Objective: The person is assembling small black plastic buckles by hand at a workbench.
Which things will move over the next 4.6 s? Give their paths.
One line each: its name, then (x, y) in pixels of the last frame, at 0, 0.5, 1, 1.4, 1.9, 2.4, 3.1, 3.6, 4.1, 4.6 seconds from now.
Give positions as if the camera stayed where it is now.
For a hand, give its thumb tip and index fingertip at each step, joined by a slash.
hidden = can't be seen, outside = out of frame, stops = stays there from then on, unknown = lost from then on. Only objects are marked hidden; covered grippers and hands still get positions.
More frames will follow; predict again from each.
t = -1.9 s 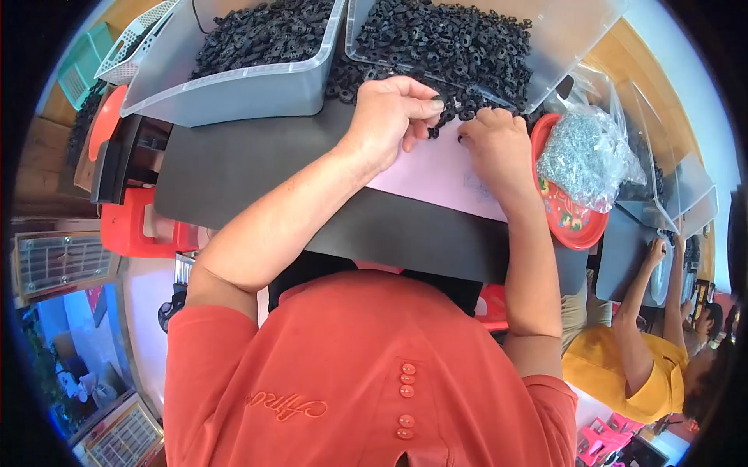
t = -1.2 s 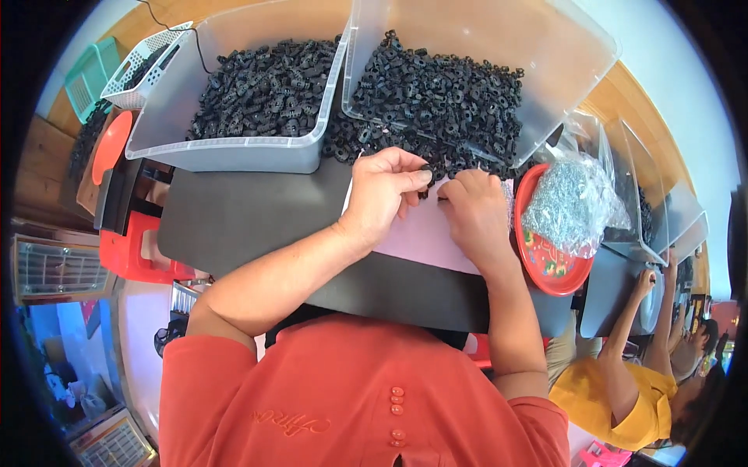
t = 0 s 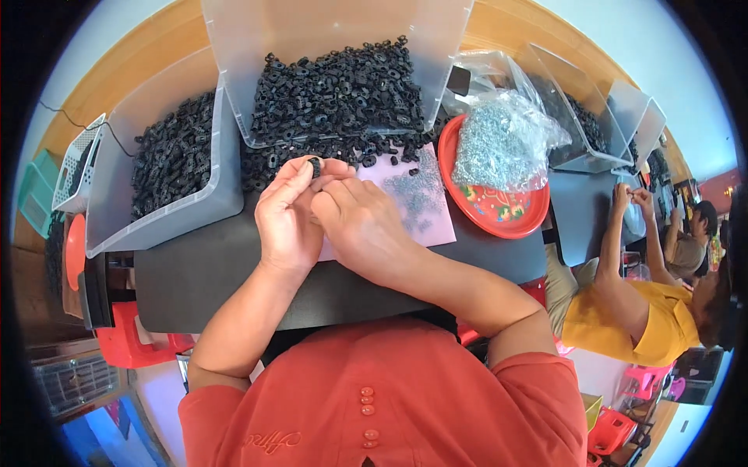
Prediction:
black plastic buckle: (314, 167) (318, 172) (342, 166) (353, 169) (352, 170) (351, 179) (353, 176) (350, 176) (351, 172) (349, 179)
left hand: (304, 165)/(319, 164) (309, 168)/(324, 168) (333, 168)/(337, 160) (348, 173)/(350, 170) (351, 176)/(351, 174) (352, 181)/(350, 180) (351, 183)/(351, 184) (350, 185)/(347, 185) (350, 184)/(349, 180) (348, 187)/(342, 187)
right hand: (327, 220)/(331, 214) (327, 217)/(327, 208) (358, 177)/(359, 172) (366, 156)/(363, 163) (363, 160)/(362, 166) (358, 168)/(358, 172) (365, 174)/(360, 174) stops

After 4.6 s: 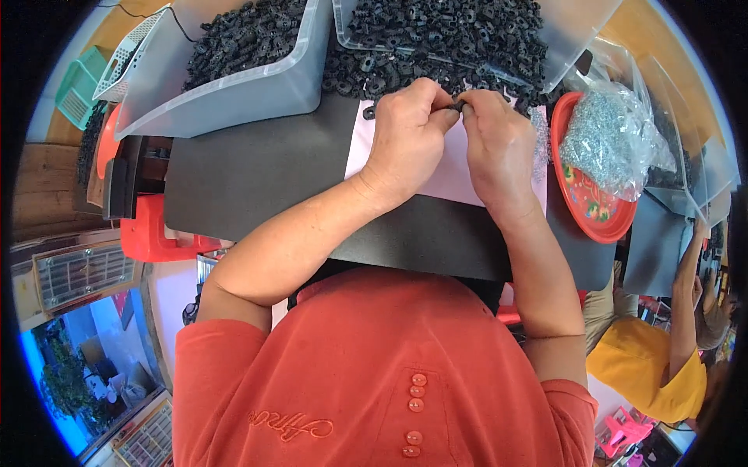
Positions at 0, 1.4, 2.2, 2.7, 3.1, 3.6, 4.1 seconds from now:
black plastic buckle: (456, 106) (455, 100) (469, 90) (464, 93) stops
left hand: (452, 115)/(445, 113) (449, 108)/(443, 101) (463, 96)/(464, 91) (460, 103)/(455, 96) (457, 103)/(454, 97) (458, 108)/(456, 103) (451, 104)/(447, 96)
right hand: (470, 107)/(467, 99) (457, 105)/(468, 111) (490, 90)/(483, 89) (477, 96)/(477, 94) (476, 97)/(476, 96) (474, 103)/(474, 99) (471, 100)/(469, 99)

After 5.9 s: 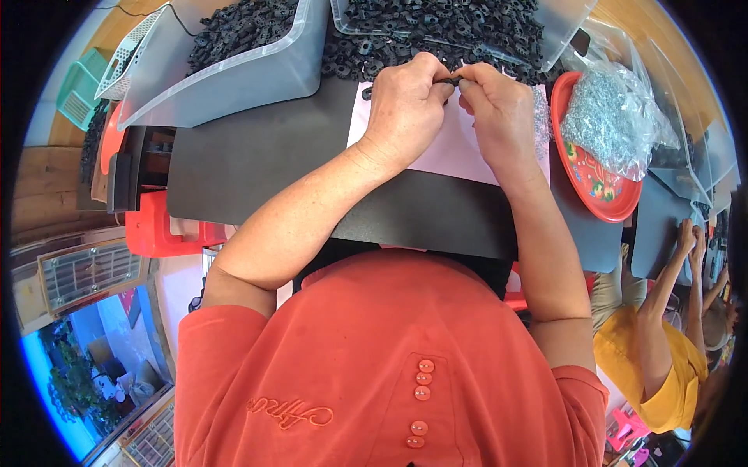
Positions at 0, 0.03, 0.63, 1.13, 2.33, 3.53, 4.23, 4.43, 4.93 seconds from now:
left hand: (446, 87)/(444, 77) (446, 87)/(444, 77) (445, 88)/(441, 83) (450, 80)/(452, 80) (457, 76)/(457, 71) (448, 89)/(446, 88) stops
right hand: (466, 82)/(459, 80) (466, 82)/(460, 80) (457, 88)/(461, 86) (468, 77)/(463, 76) (480, 73)/(475, 77) (463, 79)/(463, 76) (462, 79)/(458, 77) unknown

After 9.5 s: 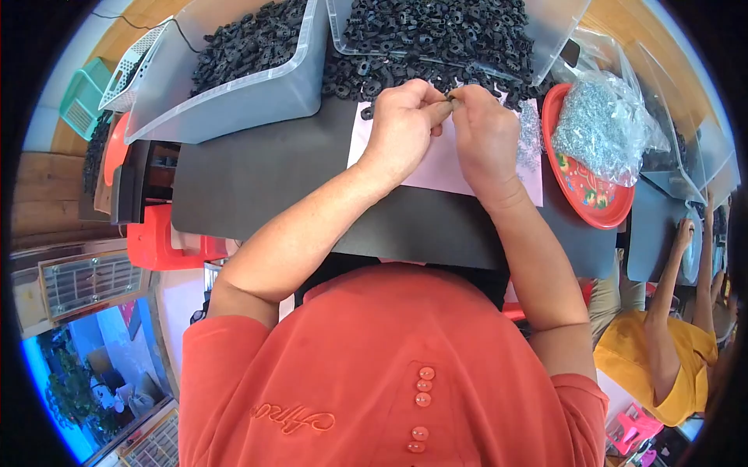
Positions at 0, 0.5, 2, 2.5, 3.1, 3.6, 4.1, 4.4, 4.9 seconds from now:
left hand: (448, 106)/(447, 111) (439, 92)/(441, 101) (441, 98)/(442, 96) (448, 99)/(447, 94) (451, 101)/(450, 99) (451, 100)/(448, 99) (451, 100)/(450, 102) (448, 100)/(447, 101) (444, 101)/(444, 101)
right hand: (459, 104)/(457, 100) (437, 112)/(446, 93) (452, 89)/(448, 89) (467, 91)/(463, 90) (465, 89)/(464, 97) (462, 90)/(460, 97) (464, 90)/(461, 99) (460, 88)/(457, 99) (461, 98)/(457, 98)

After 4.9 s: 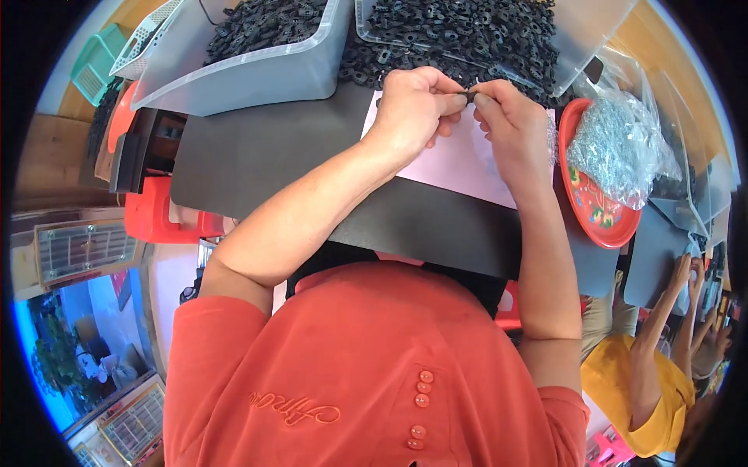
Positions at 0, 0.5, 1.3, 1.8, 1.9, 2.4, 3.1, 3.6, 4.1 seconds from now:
left hand: (463, 100)/(463, 100) (463, 109)/(464, 109) (457, 106)/(456, 101) (461, 87)/(463, 90) (462, 86)/(464, 91) (467, 92)/(467, 104) outside (485, 166)/(481, 145) (475, 106)/(476, 98)
right hand: (481, 100)/(476, 99) (480, 104)/(474, 101) (471, 105)/(476, 102) (464, 101)/(474, 82) (461, 104)/(475, 83) (468, 107)/(478, 97) (562, 71)/(571, 60) (556, 73)/(559, 62) (535, 80)/(535, 70)

